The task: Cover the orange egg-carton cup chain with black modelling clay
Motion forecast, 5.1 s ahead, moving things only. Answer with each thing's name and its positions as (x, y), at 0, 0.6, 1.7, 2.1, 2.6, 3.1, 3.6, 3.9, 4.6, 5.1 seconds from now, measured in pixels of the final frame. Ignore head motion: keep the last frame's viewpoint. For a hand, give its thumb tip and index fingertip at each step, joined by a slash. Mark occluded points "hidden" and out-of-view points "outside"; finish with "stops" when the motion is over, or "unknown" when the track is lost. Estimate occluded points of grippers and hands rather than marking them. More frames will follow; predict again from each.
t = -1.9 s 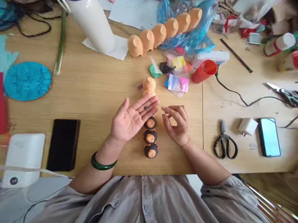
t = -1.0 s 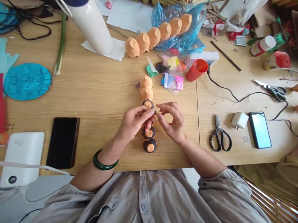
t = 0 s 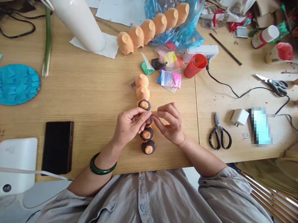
orange egg-carton cup chain partly covered in black clay: (145, 113) (145, 113) (145, 113) (145, 113) (145, 113) (145, 113) (145, 113) (145, 113) (147, 117) (150, 119)
small piece of black modelling clay: (151, 114) (155, 107) (156, 107) hidden hidden hidden hidden hidden hidden (149, 108)
left hand: (153, 112)/(150, 120) (147, 104)/(147, 104) (151, 111)/(149, 107) (145, 101)/(145, 108) (129, 103)/(128, 100) (134, 103)/(133, 100) (132, 103)/(132, 100) (134, 103)/(136, 100) (145, 105)/(140, 108) (146, 108)/(143, 113)
right hand: (152, 116)/(149, 116) (156, 106)/(154, 108) (154, 108)/(154, 108) (158, 103)/(159, 114) (157, 104)/(159, 106) (158, 103)/(155, 104) (161, 100)/(155, 103) (158, 102)/(156, 107) (158, 102)/(157, 107) (153, 110)/(149, 110)

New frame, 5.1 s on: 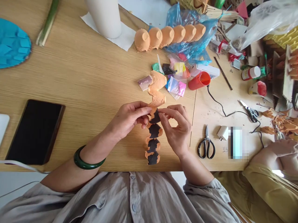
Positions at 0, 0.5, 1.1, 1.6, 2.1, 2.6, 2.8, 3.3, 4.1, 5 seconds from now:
orange egg-carton cup chain partly covered in black clay: (155, 121) (152, 118) (152, 117) (153, 117) (153, 119) (155, 118) (154, 119) (155, 120) (152, 118) (159, 116)
left hand: (157, 110)/(150, 113) (156, 108)/(149, 112) (156, 106)/(148, 108) (155, 111)/(151, 110) (155, 113)/(147, 113) (154, 111)/(151, 114) (154, 114)/(153, 113) (153, 117)/(151, 113) (154, 105)/(148, 110) (147, 95)/(147, 100)
right hand: (161, 113)/(157, 112) (156, 113)/(150, 109) (170, 107)/(166, 99) (153, 114)/(153, 103) (150, 122)/(160, 99) (154, 118)/(161, 98) (150, 120)/(161, 98) (153, 118)/(160, 97) (155, 111)/(156, 100) (156, 110)/(160, 102)

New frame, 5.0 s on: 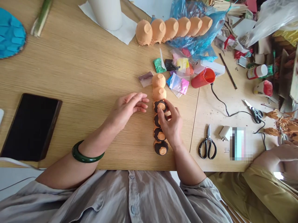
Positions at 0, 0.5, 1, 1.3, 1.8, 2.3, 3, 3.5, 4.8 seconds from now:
left hand: (148, 91)/(148, 97) (142, 85)/(166, 100) (141, 95)/(172, 105) (147, 107)/(174, 110) (164, 113)/(161, 118) (159, 105)/(154, 116) (149, 107)/(150, 107) (161, 110)/(155, 113) (158, 102)/(153, 113)
right hand: (157, 108)/(161, 100) (158, 113)/(153, 108) (165, 111)/(163, 111) (164, 112)/(161, 108) (161, 113)/(156, 110) (162, 112)/(159, 112) (165, 106)/(163, 109) (161, 112)/(158, 111) (160, 109)/(156, 104)

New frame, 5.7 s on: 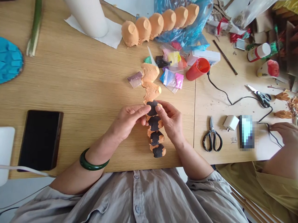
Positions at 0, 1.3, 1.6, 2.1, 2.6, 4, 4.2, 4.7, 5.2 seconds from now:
left hand: (155, 106)/(145, 121) (155, 114)/(154, 112) (153, 104)/(144, 116) (150, 108)/(137, 116) (151, 102)/(147, 112) (148, 95)/(145, 108) (151, 104)/(149, 111) (152, 108)/(146, 108) (153, 109)/(146, 116)
right hand: (154, 104)/(152, 102) (158, 102)/(154, 100) (152, 110)/(153, 101) (144, 119)/(150, 107) (156, 105)/(152, 104) (154, 104)/(151, 101) (159, 101)/(152, 102) (155, 105)/(150, 100) (155, 102)/(149, 106)

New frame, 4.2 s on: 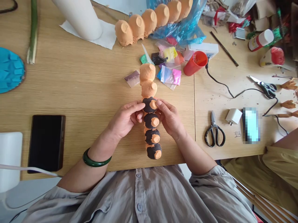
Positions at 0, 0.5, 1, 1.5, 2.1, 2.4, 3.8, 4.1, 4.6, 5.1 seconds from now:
orange egg-carton cup chain partly covered in black clay: (150, 111) (149, 112) (150, 112) (150, 110) (143, 97) (143, 95) (138, 99) (139, 100) (150, 113) (147, 114)
left hand: (148, 102)/(147, 109) (149, 106)/(144, 106) (150, 107)/(144, 114) (151, 110)/(150, 109) (140, 100)/(141, 95) (151, 108)/(148, 94) (146, 103)/(141, 95) (147, 105)/(142, 94) (159, 121)/(156, 109) (143, 100)/(138, 106)
right hand: (156, 99)/(150, 101) (152, 103)/(148, 98) (153, 100)/(148, 105) (153, 100)/(148, 103) (152, 103)/(149, 100) (151, 106)/(149, 99) (148, 102)/(146, 107) (153, 100)/(150, 103) (161, 97)/(158, 97) (155, 101)/(154, 100)

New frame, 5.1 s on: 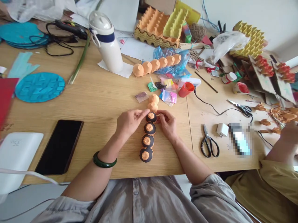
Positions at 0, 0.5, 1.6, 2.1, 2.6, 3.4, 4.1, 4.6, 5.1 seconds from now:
small clear bag of brown clay: (142, 97) (141, 98) (129, 88) (167, 94) (166, 91) (158, 96) stops
small clear bag of black clay: (159, 85) (159, 85) (159, 85) (159, 85) (159, 85) (164, 81) (152, 105) stops
left hand: (148, 111)/(143, 118) (140, 100)/(142, 92) (129, 89)/(131, 86) (144, 97)/(144, 94) (147, 106)/(148, 105) (144, 106)/(146, 103) (153, 110)/(151, 110) (152, 113)/(153, 113) (155, 113)/(154, 114)
right hand: (157, 113)/(156, 113) (158, 113)/(155, 112) (153, 112)/(149, 107) (166, 94)/(162, 91) (171, 90)/(168, 87) (170, 81)/(166, 81) (151, 116)/(150, 110) (154, 115)/(151, 114) (155, 115)/(154, 117)

